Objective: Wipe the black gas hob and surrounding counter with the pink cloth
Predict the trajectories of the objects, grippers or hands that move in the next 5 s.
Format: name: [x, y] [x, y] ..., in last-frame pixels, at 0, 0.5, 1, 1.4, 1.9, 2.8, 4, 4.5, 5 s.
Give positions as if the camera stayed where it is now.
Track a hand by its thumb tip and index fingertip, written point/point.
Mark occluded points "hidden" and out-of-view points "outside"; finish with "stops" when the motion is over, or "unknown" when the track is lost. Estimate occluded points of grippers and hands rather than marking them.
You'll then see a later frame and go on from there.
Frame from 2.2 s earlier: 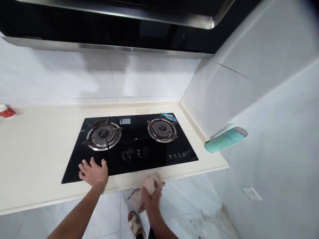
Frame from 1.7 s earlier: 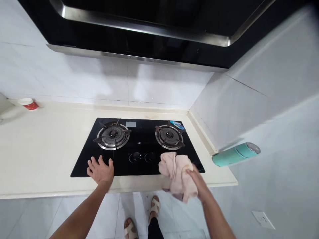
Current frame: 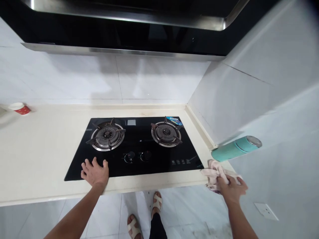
pink cloth: [219, 176] [178, 184] [138, 202] [147, 176] [161, 165] [143, 138] [133, 152] [141, 133] [132, 148]
left hand: [104, 160]/[95, 158] [104, 161]/[96, 159] [92, 173]/[91, 166] [78, 172]/[75, 168] [79, 174]/[76, 168] stops
right hand: [220, 176]/[222, 170] [177, 181]/[187, 184] [142, 200]/[141, 190] [146, 170]/[152, 172] [159, 159]/[164, 158] [137, 137]/[141, 133] [131, 153]/[129, 151] [139, 126]/[141, 124] [133, 144]/[132, 140]

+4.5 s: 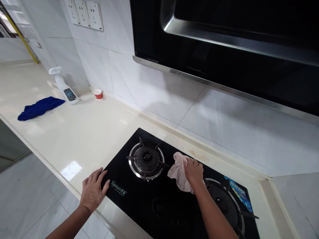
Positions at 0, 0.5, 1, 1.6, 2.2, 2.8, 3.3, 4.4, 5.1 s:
pink cloth: [182, 172] [167, 189] [178, 189] [192, 170] [177, 169] [164, 188] [168, 187] [188, 196] [183, 198]
right hand: [185, 163]/[187, 160] [170, 184]/[170, 177] [186, 175]/[185, 162] [196, 159]/[200, 157] [174, 160]/[177, 155] [165, 186]/[166, 180] [170, 184]/[170, 175] [190, 186]/[203, 182] [178, 215]/[173, 199]

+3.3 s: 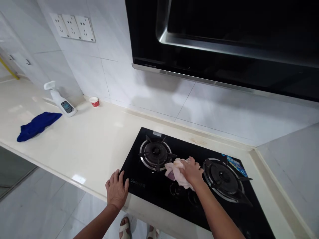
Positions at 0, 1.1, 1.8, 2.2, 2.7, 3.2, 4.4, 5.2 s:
pink cloth: [179, 173] [199, 174] [194, 179] [190, 174] [205, 193] [182, 216] [236, 223] [155, 205]
right hand: [180, 170]/[179, 163] [199, 166]/[209, 160] [192, 194]/[185, 182] [189, 175]/[186, 166] [202, 187]/[202, 180] [183, 216]/[181, 203] [241, 216]/[251, 213] [150, 212]/[153, 196]

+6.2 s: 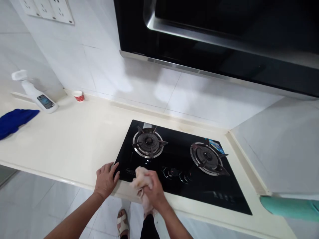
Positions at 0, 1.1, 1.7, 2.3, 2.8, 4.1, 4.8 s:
pink cloth: [143, 182] [153, 172] [131, 164] [179, 195] [246, 223] [85, 175] [92, 169]
left hand: [117, 171]/[118, 164] [118, 173]/[119, 165] [112, 171]/[111, 163] [114, 168]/[113, 166] [115, 167]/[114, 165] [61, 174]/[66, 174] [89, 175]/[91, 163]
right hand: [145, 188]/[144, 176] [154, 165]/[159, 166] [125, 167]/[127, 157] [180, 204]/[182, 193] [244, 214]/[258, 213] [81, 182]/[85, 169] [146, 180]/[150, 176]

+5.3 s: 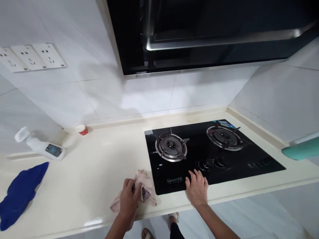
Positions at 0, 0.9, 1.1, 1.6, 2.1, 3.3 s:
pink cloth: [137, 193] [134, 164] [129, 157] [141, 213] [93, 203] [135, 139]
left hand: [140, 183]/[140, 183] [148, 163]/[146, 155] [143, 154]/[139, 148] [161, 225]/[158, 208] [105, 201]/[97, 189] [143, 139]/[138, 136]

